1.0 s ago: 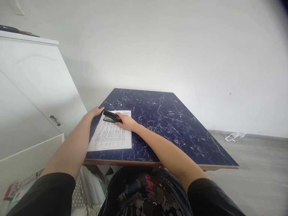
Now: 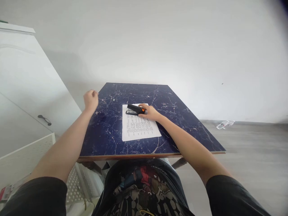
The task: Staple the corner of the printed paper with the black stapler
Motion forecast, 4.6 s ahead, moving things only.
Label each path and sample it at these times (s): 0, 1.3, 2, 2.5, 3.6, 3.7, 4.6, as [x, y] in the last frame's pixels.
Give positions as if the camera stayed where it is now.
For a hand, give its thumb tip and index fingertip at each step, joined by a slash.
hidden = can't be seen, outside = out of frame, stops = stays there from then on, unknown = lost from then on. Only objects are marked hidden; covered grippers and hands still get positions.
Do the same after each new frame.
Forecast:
black stapler with orange button: [136, 110] [158, 105] [153, 105] [152, 106] [150, 106] [149, 107] [160, 104]
right hand: [140, 115]/[138, 107] [158, 108]/[157, 103] [152, 103]/[149, 102] [151, 104]/[147, 102] [149, 106]/[147, 107] [149, 107]/[147, 107] [161, 106]/[161, 102]

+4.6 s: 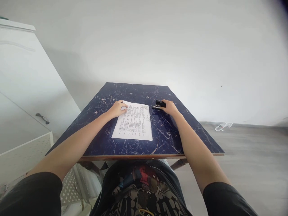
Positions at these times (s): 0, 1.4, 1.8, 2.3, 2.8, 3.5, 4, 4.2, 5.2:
black stapler with orange button: [159, 105] [145, 110] [144, 110] [144, 109] [144, 109] [141, 103] [144, 100] [145, 102] [140, 110]
printed white paper: [134, 121] [141, 119] stops
left hand: [127, 110]/[128, 108] [134, 114]/[134, 110] [134, 114]/[134, 109] [131, 108]/[131, 103] [122, 97]/[127, 103] [128, 101]/[130, 103] [130, 101]/[130, 104] [129, 100]/[129, 100] [138, 109]/[138, 106]
right hand: [161, 107]/[160, 102] [153, 102]/[151, 106] [147, 108]/[147, 108] [151, 106]/[150, 106] [147, 108]/[147, 107] [148, 105]/[145, 102] [151, 104]/[149, 99] [148, 106]/[149, 101] [140, 111]/[138, 108]

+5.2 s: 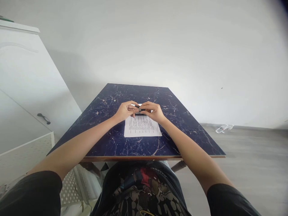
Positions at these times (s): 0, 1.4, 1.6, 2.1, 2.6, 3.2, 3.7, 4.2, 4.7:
small silver strip of staples: hidden hidden [120, 102] [124, 103] [128, 105] [131, 111] [131, 112] [130, 110] [130, 106]
left hand: [140, 110]/[139, 107] [116, 105]/[117, 105] [118, 103]/[120, 102] [126, 104]/[125, 103] [130, 107]/[129, 105] [132, 112]/[131, 111] [131, 113]/[130, 112] [130, 111]/[131, 112] [131, 107]/[130, 105]
right hand: [141, 112]/[139, 109] [174, 105]/[173, 104] [175, 106]/[173, 105] [174, 106]/[172, 105] [174, 106]/[172, 105] [173, 106]/[171, 105] [173, 105]/[171, 104] [169, 105]/[166, 104] [168, 105]/[166, 105]

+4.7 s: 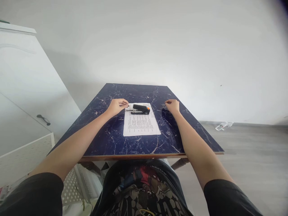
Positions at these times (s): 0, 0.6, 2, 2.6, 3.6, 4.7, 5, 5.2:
black stapler with orange button: [141, 110] [141, 110] [140, 109] [142, 110] [167, 114] [163, 112] [141, 112] [134, 112]
printed white paper: [140, 119] [140, 119] [140, 119] [142, 120] [168, 124] [165, 124] [142, 124] [137, 124]
left hand: [129, 106]/[129, 105] [131, 111]/[131, 111] [132, 109]/[134, 109] [122, 106]/[120, 103] [122, 106]/[120, 103] [122, 106]/[120, 104] [121, 105]/[122, 104] [123, 105]/[123, 103]
right hand: [167, 104]/[165, 103] [167, 104]/[165, 103] [144, 113]/[141, 108] [146, 114]/[144, 109] [187, 109]/[187, 114] [160, 116]/[161, 113] [141, 116]/[143, 114] [134, 115]/[132, 110]

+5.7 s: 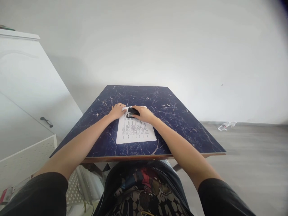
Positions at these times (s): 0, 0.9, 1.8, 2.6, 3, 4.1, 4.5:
black stapler with orange button: [133, 113] [133, 113] hidden [119, 109] stops
printed white paper: [135, 124] [135, 124] hidden [119, 120] [120, 119] [115, 120] [115, 120]
small silver strip of staples: [168, 105] [168, 105] [155, 104] [129, 102] [116, 101] stops
right hand: [133, 115]/[131, 109] [132, 116]/[129, 107] [155, 106]/[153, 104] [120, 100]/[118, 100] [133, 116]/[129, 117] [143, 112]/[146, 115] [132, 117]/[131, 118]

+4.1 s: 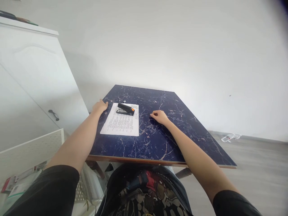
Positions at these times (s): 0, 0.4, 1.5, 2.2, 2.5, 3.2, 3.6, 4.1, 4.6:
black stapler with orange button: [126, 109] [126, 109] [149, 116] [164, 107] [169, 112] [165, 112] [162, 112] [160, 111] [159, 111]
printed white paper: [122, 119] [122, 119] [148, 127] [148, 127] stops
left hand: [109, 102]/[101, 101] [108, 102]/[102, 102] [111, 101]/[108, 101] [138, 112]/[143, 109] [139, 112]/[144, 113] [139, 109]/[143, 108] stops
right hand: [152, 114]/[154, 118] [141, 119]/[140, 120] [162, 135]/[153, 129] [164, 111]/[163, 107] [171, 114]/[169, 110] [165, 114]/[162, 110] [162, 111]/[159, 109] [161, 108]/[157, 109] [160, 108]/[157, 109]

